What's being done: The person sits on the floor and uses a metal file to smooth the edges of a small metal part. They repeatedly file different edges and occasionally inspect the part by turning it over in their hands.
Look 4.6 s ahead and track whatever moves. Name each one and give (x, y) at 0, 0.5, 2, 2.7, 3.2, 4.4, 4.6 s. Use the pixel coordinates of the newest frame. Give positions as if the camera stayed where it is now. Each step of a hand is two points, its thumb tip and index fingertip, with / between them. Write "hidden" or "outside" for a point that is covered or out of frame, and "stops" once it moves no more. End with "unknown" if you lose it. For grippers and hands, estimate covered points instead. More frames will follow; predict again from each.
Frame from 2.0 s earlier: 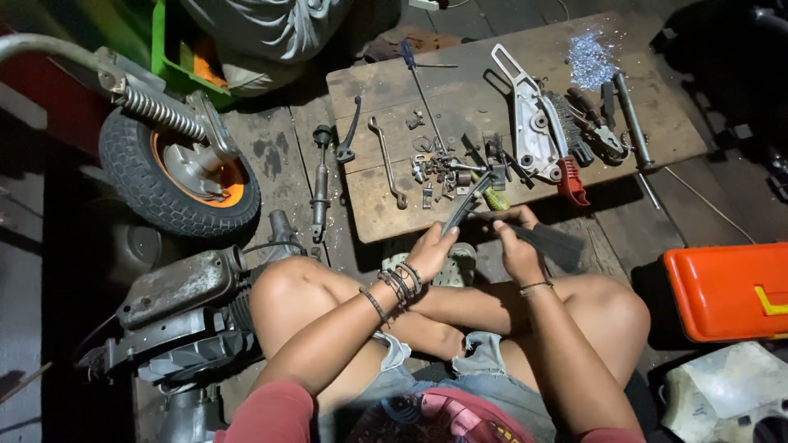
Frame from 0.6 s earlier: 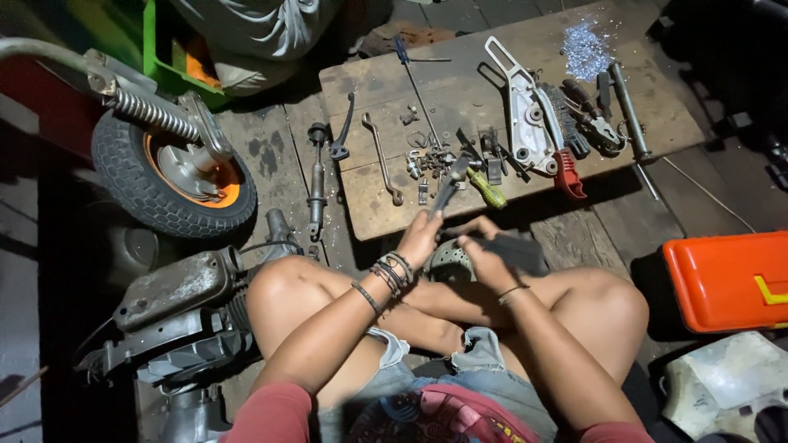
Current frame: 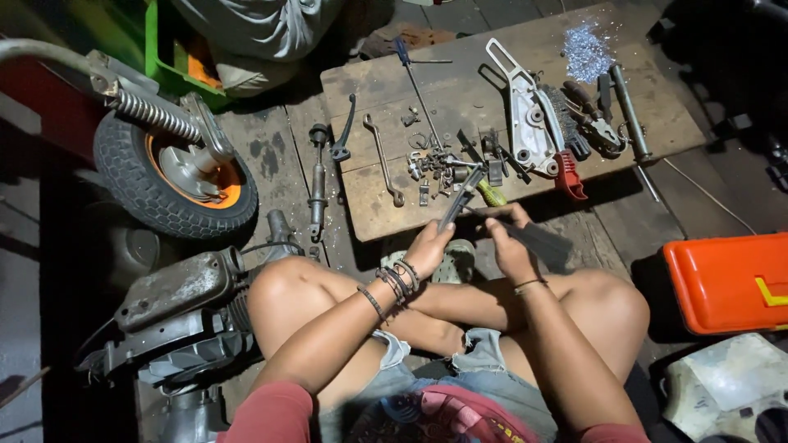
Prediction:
curved dark metal strip part: (461, 201) (439, 184) (443, 190) (462, 198) (441, 190) (417, 175) (388, 167)
flat black tool with thin tang: (531, 239) (481, 261) (489, 259) (515, 244) (484, 264) (479, 268) (512, 256)
left hand: (455, 223)/(442, 223) (429, 208)/(429, 221) (435, 213)/(436, 224) (449, 222)/(446, 236) (434, 211)/(435, 221) (412, 201)/(413, 207) (392, 185)/(400, 195)
right hand: (491, 219)/(488, 214) (447, 249)/(443, 246) (455, 249)/(452, 243) (469, 238)/(466, 233) (449, 256)/(446, 248) (447, 258)/(443, 251) (474, 238)/(466, 241)

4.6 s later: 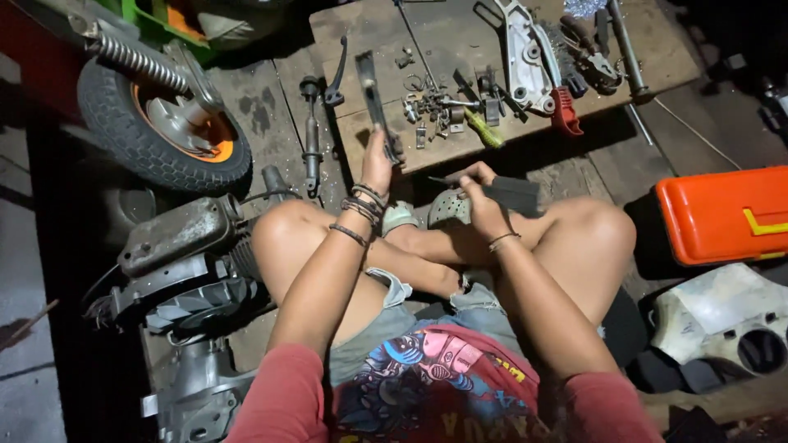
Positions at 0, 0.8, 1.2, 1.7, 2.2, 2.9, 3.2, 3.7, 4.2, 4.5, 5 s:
curved dark metal strip part: (376, 108) (391, 108) (403, 113) (393, 113) (409, 127) (412, 129) (406, 122) (413, 132) (410, 133) (409, 132) (405, 129)
flat black tool with thin tang: (500, 192) (523, 191) (480, 210) (474, 214) (485, 204) (486, 199) (486, 198) (498, 196) stops
left hand: (380, 127)/(388, 138) (388, 130)/(397, 123) (394, 138)/(398, 126) (398, 135)/(403, 129) (407, 144)/(412, 139) (409, 146)/(414, 136) (406, 138)/(412, 133) (409, 149)/(413, 145) (408, 152)/(413, 145) (409, 150)/(414, 146) (404, 146)/(410, 140)
right hand: (463, 176)/(455, 181) (496, 159)/(472, 159) (443, 177)/(438, 162) (442, 182)/(435, 170) (451, 174)/(442, 166) (452, 171)/(444, 165) (455, 172)/(446, 165) (460, 172)/(451, 166) stops

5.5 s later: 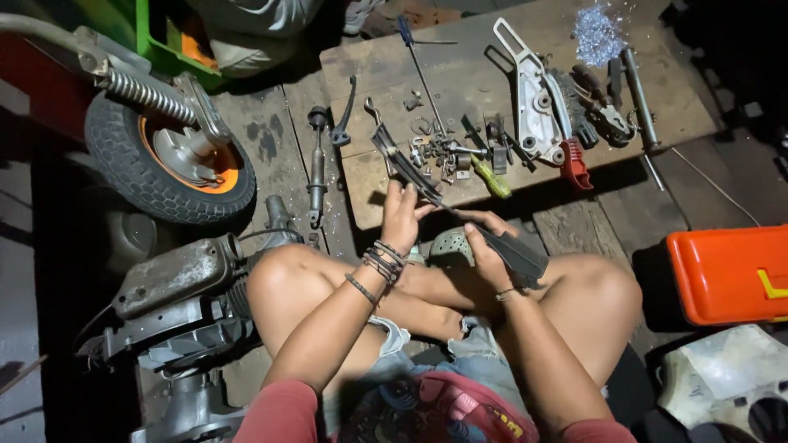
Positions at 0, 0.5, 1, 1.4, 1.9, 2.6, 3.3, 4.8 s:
curved dark metal strip part: (404, 165) (357, 148) (327, 130) (339, 132) (420, 171) (422, 169) (416, 176) (401, 150)
flat black tool with thin tang: (506, 250) (540, 244) (508, 141) (454, 109) (458, 132) stops
red-handled wire brush: (568, 135) (568, 135) (568, 135) (568, 135) (568, 135) (570, 130) (544, 131) (544, 131)
thin file with black handle: (582, 127) (582, 127) (582, 127) (582, 127) (582, 127) (582, 127) (580, 132) (575, 168)
left hand: (408, 187)/(414, 180) (371, 166)/(362, 155) (345, 149)/(334, 141) (353, 150)/(341, 144) (418, 188)/(420, 184) (419, 185)/(422, 181) (412, 189)/(414, 185) (405, 168)/(408, 160)
right hand: (470, 225)/(460, 215) (504, 213)/(501, 202) (480, 168)/(494, 176) (462, 151)/(472, 150) (483, 166)/(488, 157) (550, 173)/(575, 155) (588, 135)/(590, 139) (608, 167)/(608, 162)

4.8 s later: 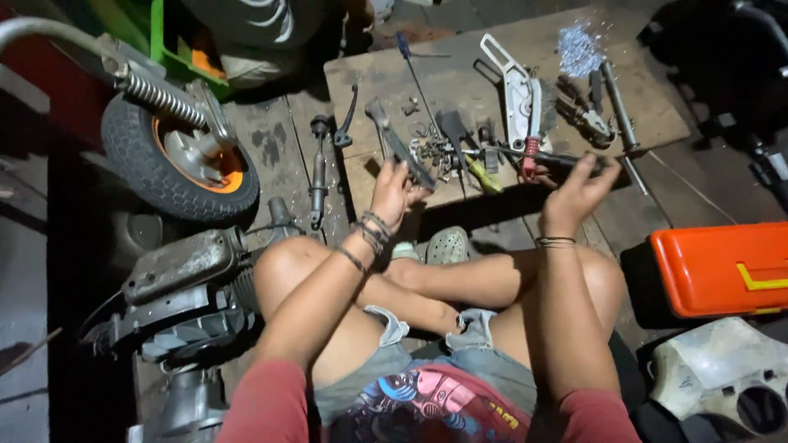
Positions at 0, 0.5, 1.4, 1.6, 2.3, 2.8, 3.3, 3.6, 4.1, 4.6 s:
curved dark metal strip part: (399, 148) (402, 167) (402, 189) (399, 184) (384, 180) (395, 182) (389, 182) (397, 183) (388, 168) (391, 172)
thin file with black handle: (560, 160) (498, 184) (497, 191) (496, 188) (506, 184) (494, 186) (478, 190) (461, 206) (475, 200) (466, 205)
left hand: (403, 164)/(406, 158) (419, 187)/(408, 171) (426, 191)/(418, 171) (421, 191)/(417, 173) (410, 184)/(401, 171) (421, 187)/(400, 167) (417, 183)/(412, 171) (421, 180)/(415, 173) (403, 162)/(405, 168) (401, 172)/(404, 170)
right hand: (591, 159)/(590, 154) (500, 174)/(532, 165) (498, 187)/(521, 178) (498, 184)/(522, 177) (518, 183)/(543, 175) (500, 187)/(522, 178) (483, 193)/(500, 184) (462, 216)/(463, 198) (477, 209)/(469, 193) (476, 219)/(465, 201)

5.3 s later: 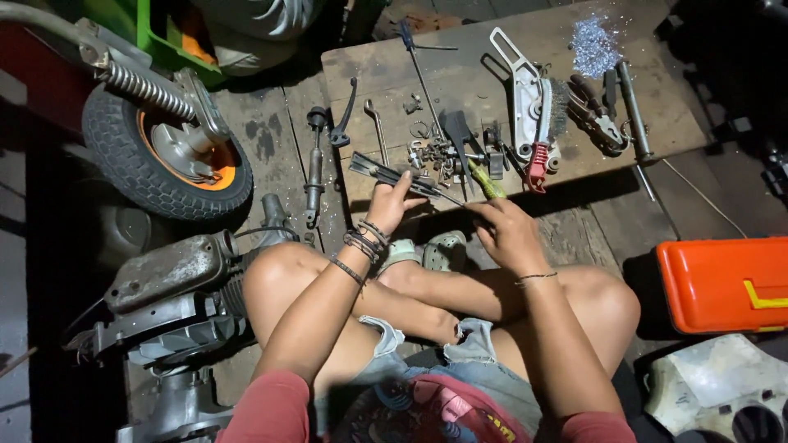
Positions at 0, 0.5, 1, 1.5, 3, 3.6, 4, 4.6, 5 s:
curved dark metal strip part: (393, 176) (419, 193) (433, 211) (420, 191) (439, 182) (446, 177) stops
thin file with black handle: (473, 212) (471, 224) (464, 220) (462, 217) (470, 204) (468, 195) (469, 196) (475, 206) (475, 201)
left hand: (403, 180)/(406, 179) (429, 185)/(434, 185) (442, 199)/(442, 215) (422, 184)/(433, 186) (434, 196)/(439, 186) (434, 195)/(444, 183) (437, 196)/(447, 179) (434, 194)/(447, 182) (435, 190)/(447, 186)
right hand: (478, 227)/(469, 209) (466, 228)/(457, 212) (465, 226)/(457, 209) (466, 228)/(457, 211) (478, 229)/(464, 195) (467, 220)/(463, 183) (467, 219)/(464, 182) (477, 220)/(466, 192) (474, 219)/(466, 191)

